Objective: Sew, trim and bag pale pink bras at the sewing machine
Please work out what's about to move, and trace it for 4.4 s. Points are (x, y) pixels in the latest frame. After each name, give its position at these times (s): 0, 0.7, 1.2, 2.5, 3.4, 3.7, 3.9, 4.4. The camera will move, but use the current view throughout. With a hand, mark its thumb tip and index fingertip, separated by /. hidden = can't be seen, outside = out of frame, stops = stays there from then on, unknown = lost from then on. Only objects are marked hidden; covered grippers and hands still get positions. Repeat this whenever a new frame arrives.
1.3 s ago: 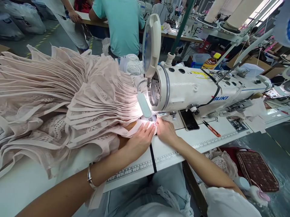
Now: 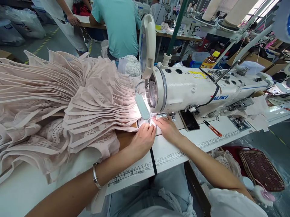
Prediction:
left hand: (151, 131)/(152, 130) (150, 131)/(154, 126) (149, 131)/(153, 124) (142, 127)/(147, 128) (146, 128)/(148, 131) (148, 128)/(147, 133) (150, 129)/(150, 130) (146, 129)/(149, 128)
right hand: (161, 125)/(151, 121) (162, 125)/(151, 119) (160, 124)/(151, 122) (154, 126)/(151, 124) (155, 127)/(156, 130) (158, 124)/(157, 129) (157, 125)/(156, 128) (161, 128)/(154, 130)

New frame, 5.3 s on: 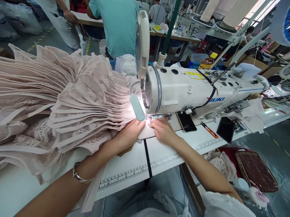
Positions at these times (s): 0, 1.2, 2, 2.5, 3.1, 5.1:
pale pink bra: (123, 127) (124, 127) (122, 123) (122, 121) (122, 120) hidden
left hand: (142, 126)/(147, 123) (138, 124)/(141, 127) (142, 122)/(143, 121) (141, 123)/(144, 120) (142, 123)/(142, 120) (126, 151)/(135, 145)
right hand: (156, 128)/(148, 127) (157, 121)/(152, 117) (159, 123)/(151, 120) (158, 124)/(150, 120) (158, 125)/(150, 121) (155, 136)/(155, 139)

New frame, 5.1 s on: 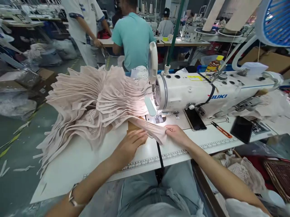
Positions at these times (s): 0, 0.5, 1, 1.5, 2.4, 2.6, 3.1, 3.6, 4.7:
pale pink bra: (145, 125) (140, 120) (141, 119) (146, 131) (140, 120) (141, 125) (140, 127) (139, 129) (141, 128)
left hand: (141, 141)/(149, 138) (141, 130)/(148, 125) (142, 124)/(149, 124) (158, 134)/(165, 130) (149, 124)/(155, 121) (151, 127)/(156, 124) (151, 132)/(156, 129) (152, 130)/(157, 126) (154, 129)/(158, 126)
right hand: (166, 132)/(165, 134) (181, 110)/(180, 111) unknown

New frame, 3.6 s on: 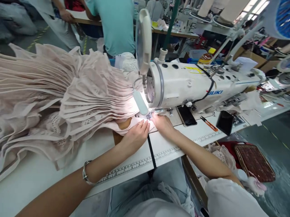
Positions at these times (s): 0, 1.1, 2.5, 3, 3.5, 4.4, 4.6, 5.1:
pale pink bra: (127, 128) (129, 127) (129, 123) (127, 122) (124, 123) (124, 125) stops
left hand: (142, 129)/(148, 123) (144, 128)/(149, 123) (148, 126)/(152, 121) (147, 126)/(151, 120) (136, 126)/(145, 124) (144, 125)/(150, 126) (145, 125)/(146, 129) (146, 125)/(150, 124)
right hand: (153, 119)/(153, 119) (151, 127)/(147, 122) (159, 121)/(149, 117) (157, 121)/(149, 117) (159, 121)/(148, 119) (153, 123)/(153, 126) (153, 123)/(153, 127) (155, 122)/(153, 124)

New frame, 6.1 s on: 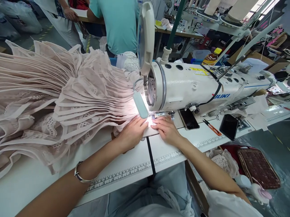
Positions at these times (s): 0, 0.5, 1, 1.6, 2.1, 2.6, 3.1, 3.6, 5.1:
pale pink bra: (121, 127) (121, 126) (122, 123) (121, 123) (124, 118) (124, 117) (124, 117) (123, 117) (127, 115)
left hand: (141, 127)/(148, 127) (144, 124)/(147, 126) (145, 122)/(148, 122) (142, 121)/(144, 121) (145, 122)/(145, 120) (144, 122)/(145, 119) (145, 122)/(146, 118) (144, 122)/(146, 119) (142, 114)/(143, 120)
right hand: (158, 126)/(152, 129) (157, 125)/(150, 125) (158, 124)/(149, 121) (158, 121)/(151, 118) (158, 122)/(153, 122) (160, 123)/(150, 118) (158, 123)/(149, 117) (157, 124)/(149, 117) (213, 128)/(211, 126)

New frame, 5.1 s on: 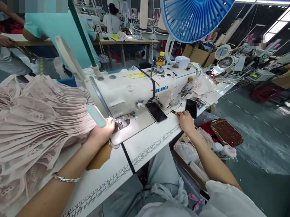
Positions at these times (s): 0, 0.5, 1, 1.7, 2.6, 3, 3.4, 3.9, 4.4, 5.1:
orange thread snips: (177, 114) (174, 119) (119, 157) (102, 156) outside outside outside outside outside outside
stack of pale pink bras: (41, 124) (32, 123) outside outside outside outside outside outside outside outside
left hand: (109, 124)/(112, 129) (70, 147)/(73, 155) (89, 163)/(88, 168) (76, 173)/(76, 176) outside outside outside outside outside outside/(104, 216)
right hand: (178, 114)/(177, 114) (176, 120)/(172, 120) (119, 157)/(122, 152) (105, 155)/(105, 149) (96, 186)/(80, 192) outside outside outside outside (114, 211)/(121, 212)

